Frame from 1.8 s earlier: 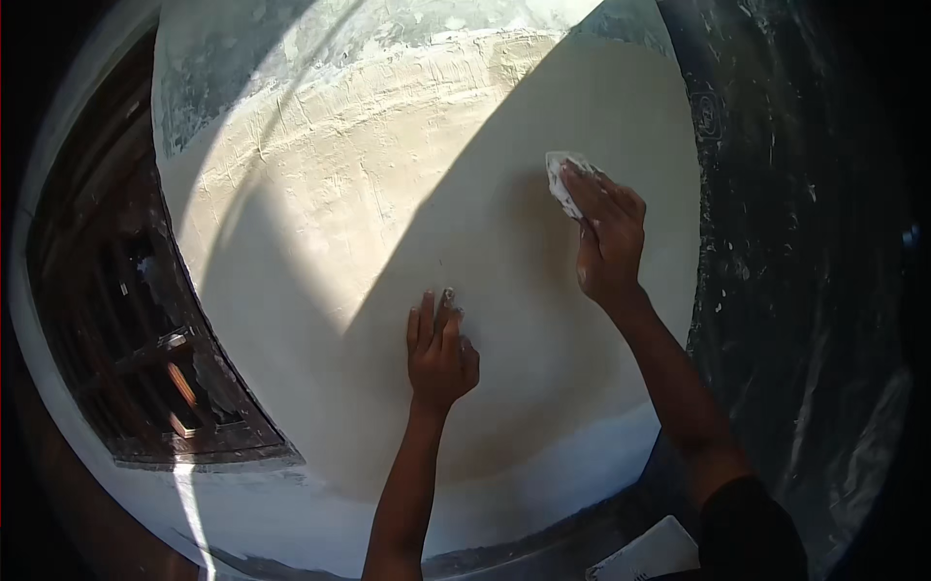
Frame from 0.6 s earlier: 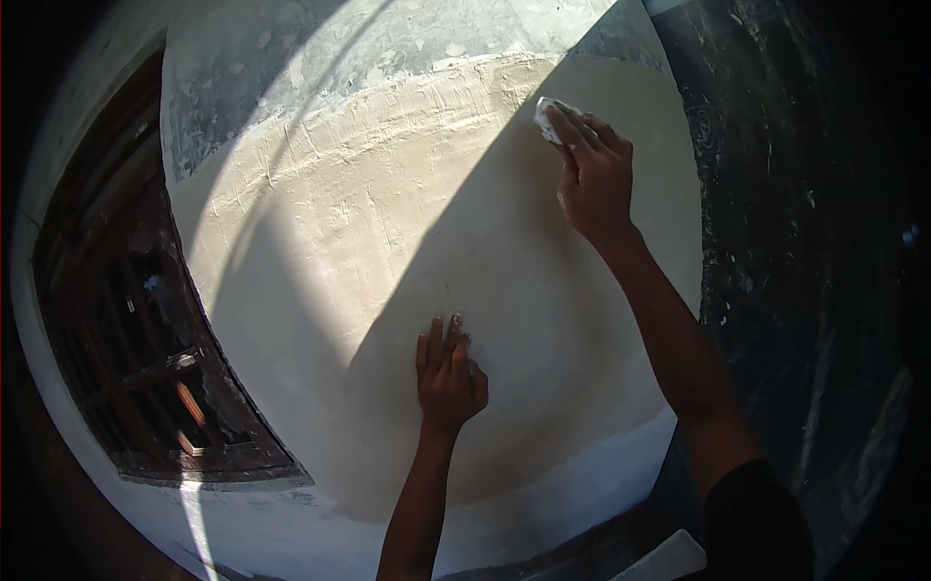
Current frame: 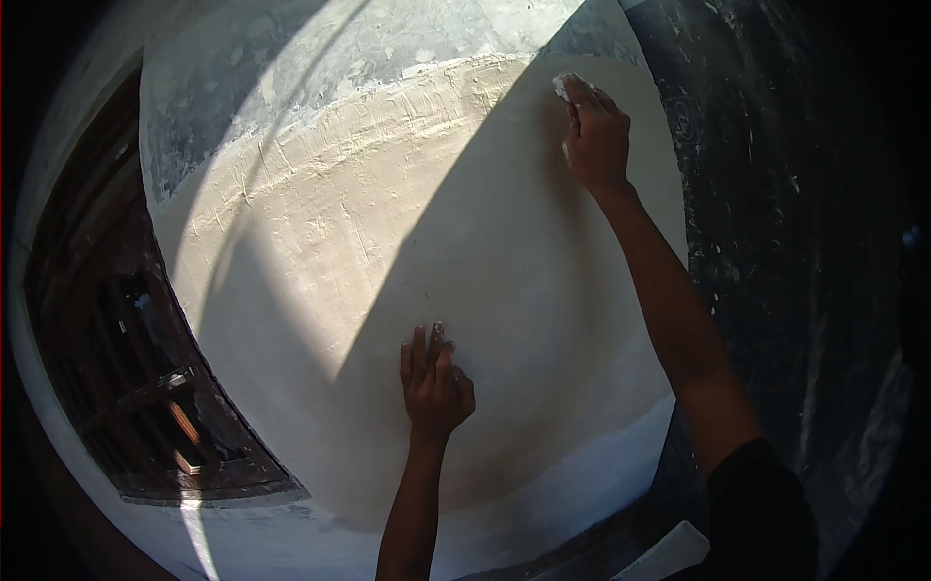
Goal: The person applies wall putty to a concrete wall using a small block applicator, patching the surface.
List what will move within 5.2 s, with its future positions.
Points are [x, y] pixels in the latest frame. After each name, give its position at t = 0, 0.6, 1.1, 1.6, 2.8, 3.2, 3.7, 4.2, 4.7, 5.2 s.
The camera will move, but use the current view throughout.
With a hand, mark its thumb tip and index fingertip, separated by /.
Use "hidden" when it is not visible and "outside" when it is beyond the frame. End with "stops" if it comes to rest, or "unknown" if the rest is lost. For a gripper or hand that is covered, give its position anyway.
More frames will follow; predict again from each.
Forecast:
putty-covered pink block applicator: [567, 89] [551, 92] [556, 159] [540, 344] [564, 316] [639, 516] outside outside outside outside
left hand: [452, 370]/[446, 342] [454, 368]/[447, 341] [440, 370]/[436, 346] [437, 374]/[432, 343] [456, 398]/[440, 367] [588, 524]/[587, 493] outside outside stops
right hand: [560, 127]/[556, 91] [552, 131]/[544, 95] [564, 195]/[556, 163] [549, 350]/[532, 333] [563, 344]/[556, 318] [644, 518]/[641, 514] outside outside outside outside

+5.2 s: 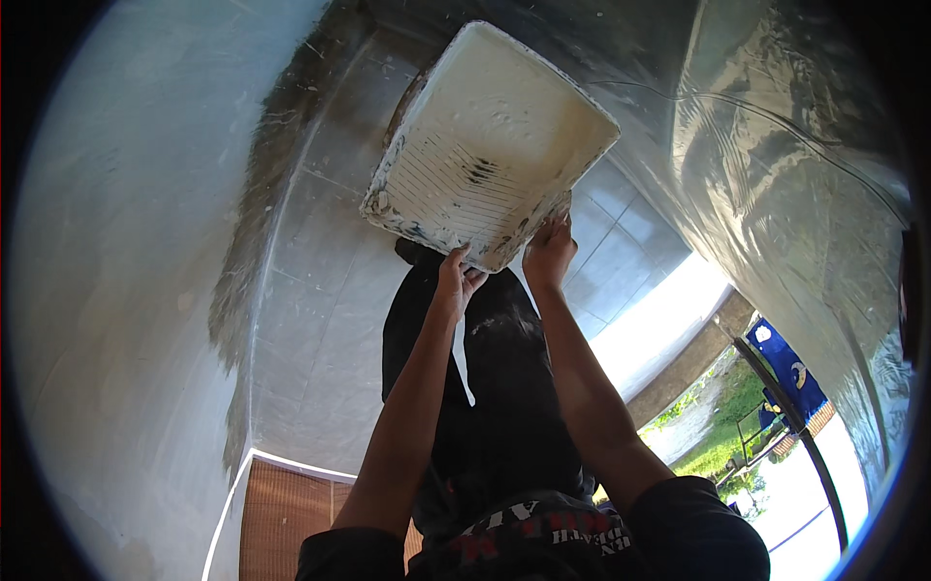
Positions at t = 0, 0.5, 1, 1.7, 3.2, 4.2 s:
putty-covered pink block applicator: [557, 212] [559, 235] [481, 171] [485, 172] [494, 205] hidden
white ribbed putty tray: [487, 151] [489, 147] [490, 142] [495, 143] [509, 197] [509, 197]
left hand: [465, 241]/[468, 242] [458, 240]/[464, 241] [432, 235]/[441, 233] [432, 235]/[441, 230] [413, 227]/[417, 239] unknown
right hand: [548, 220]/[557, 202] [556, 248]/[557, 225] [477, 192]/[483, 167] [471, 196]/[476, 167] [500, 218]/[491, 188] unknown

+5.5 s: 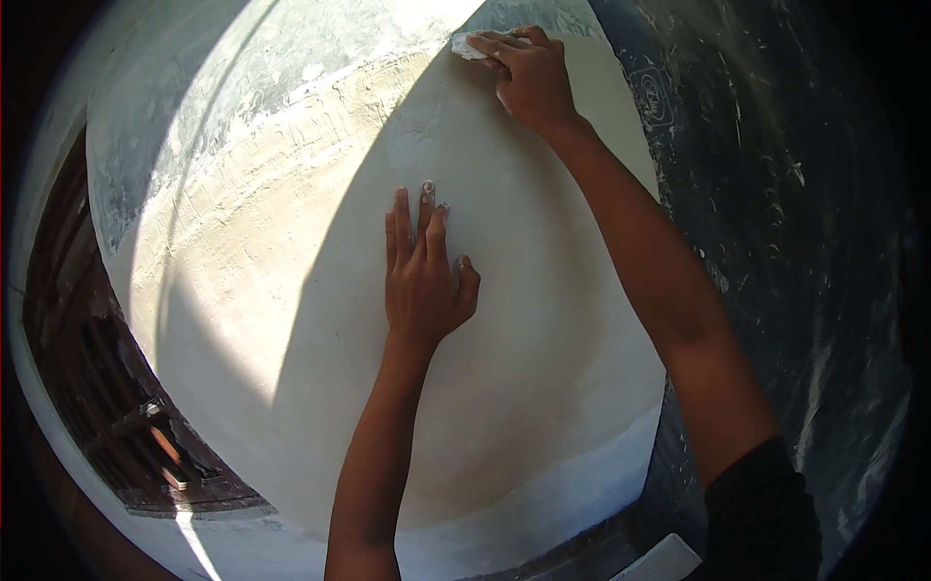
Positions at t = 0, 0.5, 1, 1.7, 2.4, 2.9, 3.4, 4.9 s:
putty-covered pink block applicator: [477, 46] [507, 38] [542, 38] [497, 88] [509, 201] [557, 105] [564, 54] [553, 220]
right hand: [493, 71]/[473, 47] [530, 70]/[504, 41] [557, 69]/[537, 40] [512, 112]/[493, 81] [521, 213]/[507, 184] [576, 130]/[558, 100] [586, 76]/[568, 46] [563, 229]/[545, 200]

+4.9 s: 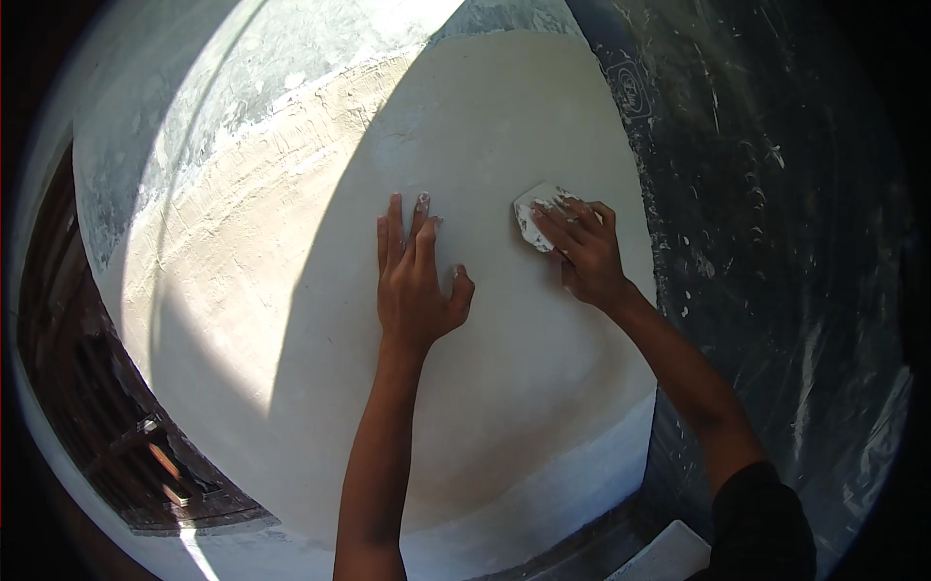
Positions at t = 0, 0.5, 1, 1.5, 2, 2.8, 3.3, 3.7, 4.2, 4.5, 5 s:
putty-covered pink block applicator: [543, 215] [485, 190] [572, 65] [577, 38] [622, 310] [675, 553] outside outside outside hidden hidden
white ribbed putty tray: [666, 556] [666, 556] [666, 556] [666, 556] [666, 556] [666, 556] [666, 556] [665, 536] [662, 538] stops
left hand: [448, 265]/[436, 218] [445, 265]/[435, 220] [447, 262]/[435, 219] [450, 259]/[430, 219] [440, 258]/[427, 217] [617, 557]/[615, 526] outside/[599, 569] outside/[600, 572] outside/[607, 571] outside/[605, 569] outside/[604, 569]
right hand: [552, 224]/[534, 196] [495, 209]/[474, 178] [580, 100]/[567, 66] [586, 73]/[577, 41] [630, 333]/[621, 303] [671, 565]/[680, 549] outside outside outside stops

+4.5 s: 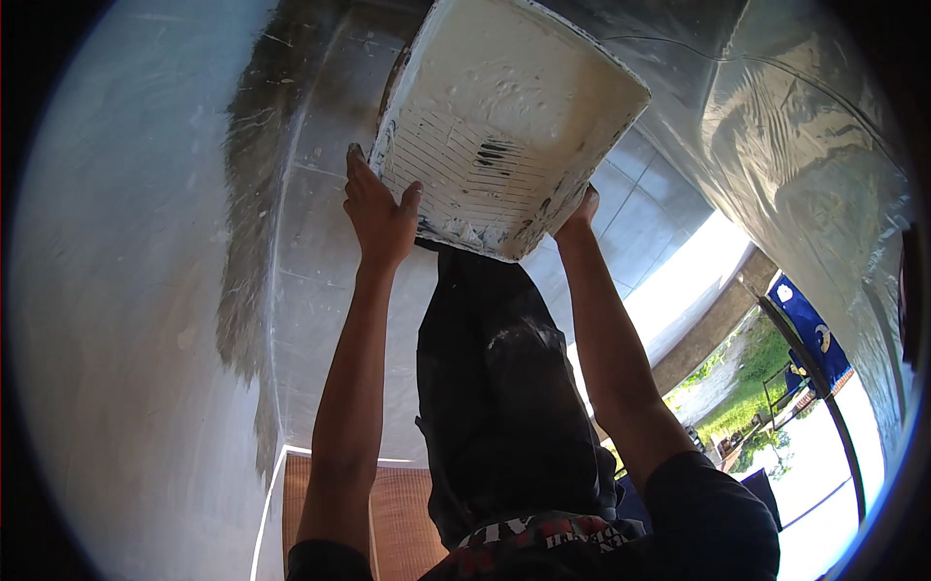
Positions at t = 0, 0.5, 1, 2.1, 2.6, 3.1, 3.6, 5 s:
putty-covered pink block applicator: hidden hidden hidden [584, 209] [576, 168] [514, 186] [535, 185] [526, 161]
white ribbed putty tray: [502, 125] [495, 120] [511, 136] [499, 212] [489, 207] [494, 181] [489, 174] [507, 142]
left hand: [414, 186]/[354, 148] [418, 191]/[350, 149] [411, 189]/[344, 150] [440, 223]/[407, 212] [444, 223]/[414, 213] [445, 223]/[418, 208] [438, 223]/[421, 207] [421, 218]/[428, 202]
right hand: [580, 171]/[561, 159] [578, 159]/[564, 151] [587, 164]/[572, 161] [606, 202]/[610, 191] [599, 164]/[599, 146] [507, 217]/[498, 200] [529, 205]/[517, 184] [512, 189]/[511, 158]

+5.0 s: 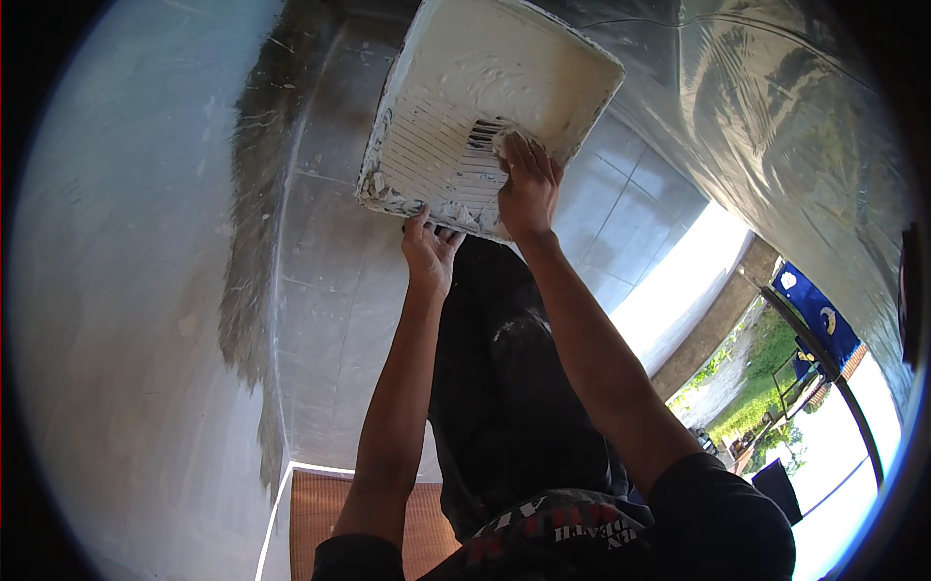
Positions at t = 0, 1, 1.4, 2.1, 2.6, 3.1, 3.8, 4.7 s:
putty-covered pink block applicator: [512, 148] [491, 203] [534, 174] hidden hidden hidden hidden hidden
left hand: [416, 207]/[423, 197] [384, 216]/[384, 212] [357, 204]/[328, 163] unknown
right hand: [501, 176]/[498, 146] [512, 204]/[501, 178] [566, 186]/[536, 133] unknown

